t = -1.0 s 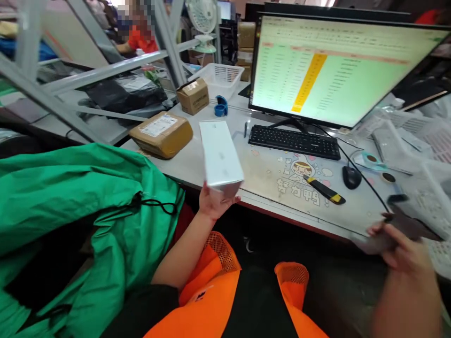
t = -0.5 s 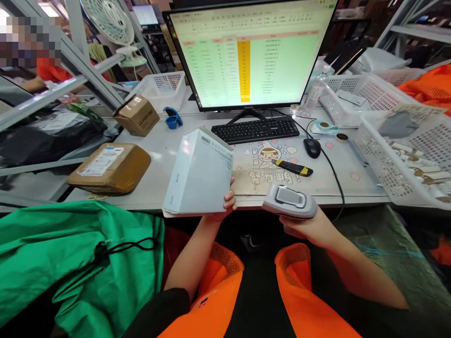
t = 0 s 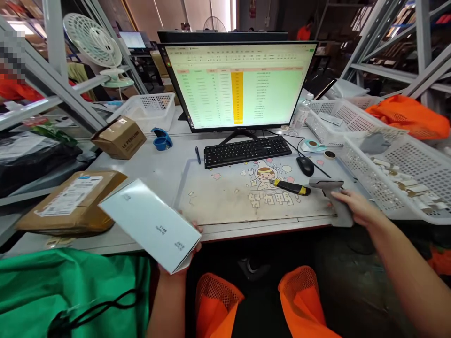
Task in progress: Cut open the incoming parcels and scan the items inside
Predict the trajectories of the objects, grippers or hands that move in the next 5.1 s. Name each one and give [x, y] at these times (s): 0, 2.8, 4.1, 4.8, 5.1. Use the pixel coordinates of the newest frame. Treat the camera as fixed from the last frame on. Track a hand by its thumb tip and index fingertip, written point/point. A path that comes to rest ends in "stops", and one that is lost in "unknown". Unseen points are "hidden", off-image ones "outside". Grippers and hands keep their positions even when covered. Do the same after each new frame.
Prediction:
grey barcode scanner: [334, 198] [338, 204] [344, 190] stops
cardboard parcel with yellow tape: [74, 201] [155, 195] [175, 191] [177, 202] [177, 203]
black and yellow utility knife: [291, 187] [291, 187] [291, 187] [284, 186] [223, 221]
left hand: [155, 241]/[178, 214] [182, 220]/[116, 221] [182, 208]/[172, 192] [198, 223]/[193, 203] [199, 223]/[190, 198]
right hand: [327, 192]/[329, 193] [318, 213]/[322, 205] [265, 153]/[270, 147] [284, 195]/[285, 185] [233, 228]/[227, 211]

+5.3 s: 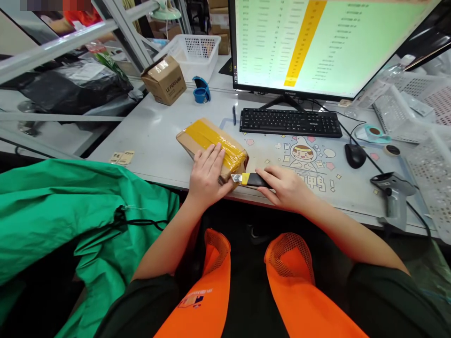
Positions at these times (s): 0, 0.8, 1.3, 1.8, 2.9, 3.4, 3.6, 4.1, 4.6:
cardboard parcel with yellow tape: [213, 149] [200, 145] [228, 156] [231, 152] [254, 158] [261, 163] [256, 168] [259, 162] [251, 163]
black and yellow utility knife: [252, 179] [326, 177] [264, 184] [259, 186] [275, 156] [312, 164] [331, 174] stops
left hand: [232, 177]/[226, 150] [193, 163]/[186, 155] [191, 131]/[200, 131] [245, 186]/[234, 162] [256, 185]/[224, 156] [261, 153]/[258, 134] [259, 145]/[263, 136] [244, 135]/[249, 131] [220, 177]/[212, 182]
right hand: [258, 188]/[254, 171] [325, 184]/[324, 175] [270, 194]/[265, 176] [268, 191]/[264, 175] [289, 150]/[285, 144] [305, 160]/[305, 152] [275, 157]/[270, 140] [290, 172]/[293, 173] [280, 151]/[287, 143]

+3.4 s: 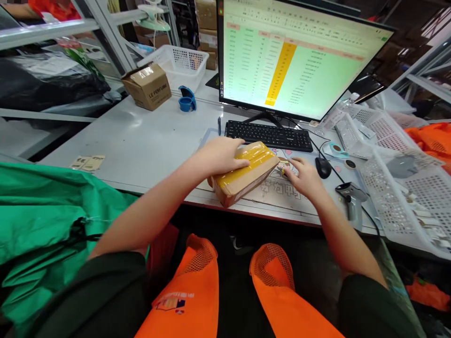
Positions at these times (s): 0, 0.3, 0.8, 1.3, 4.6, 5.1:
grey barcode scanner: [354, 201] [354, 201] [354, 201] [354, 201] [355, 197] [305, 199]
cardboard parcel with yellow tape: [244, 172] [239, 176] [242, 171] [235, 171] hidden hidden
black and yellow utility knife: [289, 174] [297, 180] stops
white product box: hidden hidden [243, 165] [243, 165] [213, 172] [236, 159]
left hand: [244, 162]/[241, 144] [243, 155]/[246, 147] [229, 145]/[233, 142] [204, 184]/[195, 190] [215, 192]/[192, 175] [234, 181]/[209, 166]
right hand: [283, 170]/[283, 162] [256, 166]/[252, 151] [270, 180]/[272, 181] [261, 161]/[267, 154] [345, 200]/[346, 198] [298, 208]/[298, 206]

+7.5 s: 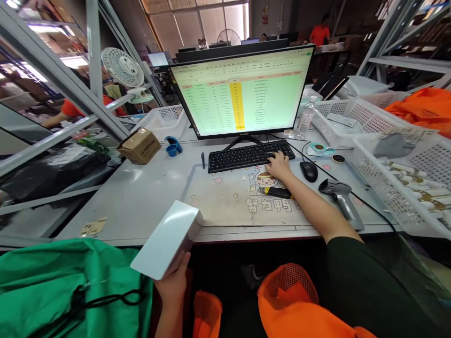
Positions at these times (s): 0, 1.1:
right hand: [267, 163]/[268, 159] [279, 264]/[287, 208]

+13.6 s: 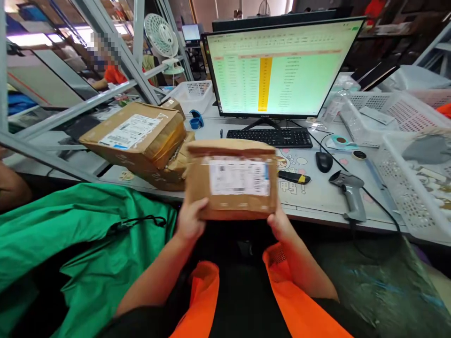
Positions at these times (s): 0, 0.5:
flat labelled cardboard parcel: [232, 180] [291, 177]
flat labelled cardboard parcel: [216, 178] [212, 166]
right hand: [266, 218]/[266, 184] [314, 179]/[315, 172]

